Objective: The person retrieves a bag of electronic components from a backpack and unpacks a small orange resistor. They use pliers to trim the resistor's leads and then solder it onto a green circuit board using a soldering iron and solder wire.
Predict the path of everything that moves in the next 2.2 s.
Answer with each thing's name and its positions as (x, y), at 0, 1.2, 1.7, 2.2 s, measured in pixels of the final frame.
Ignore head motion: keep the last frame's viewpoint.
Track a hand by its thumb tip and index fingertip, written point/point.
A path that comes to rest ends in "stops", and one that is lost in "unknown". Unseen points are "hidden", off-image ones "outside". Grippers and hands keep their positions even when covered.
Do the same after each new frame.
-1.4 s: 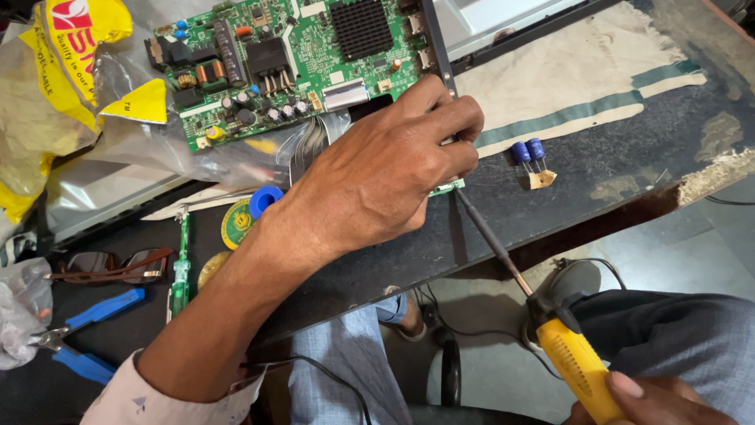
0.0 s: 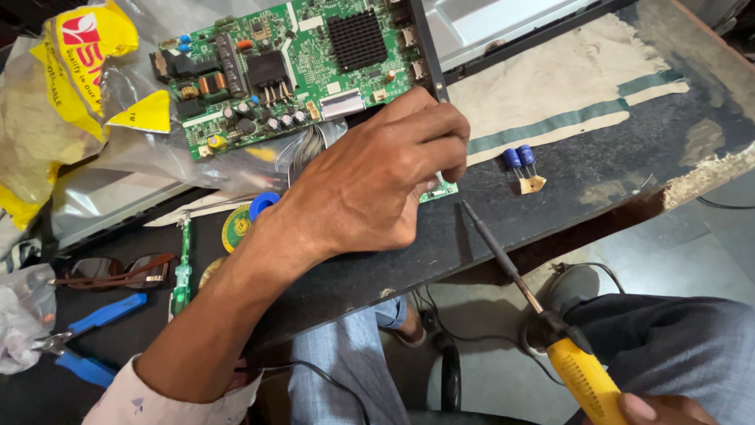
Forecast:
yellow soldering iron: (562, 342) outside outside outside
left hand: (425, 184)/(441, 180) (554, 202)/(590, 182) (632, 177)/(634, 163) (634, 183)/(632, 165)
right hand: (609, 365)/(609, 383) outside outside outside

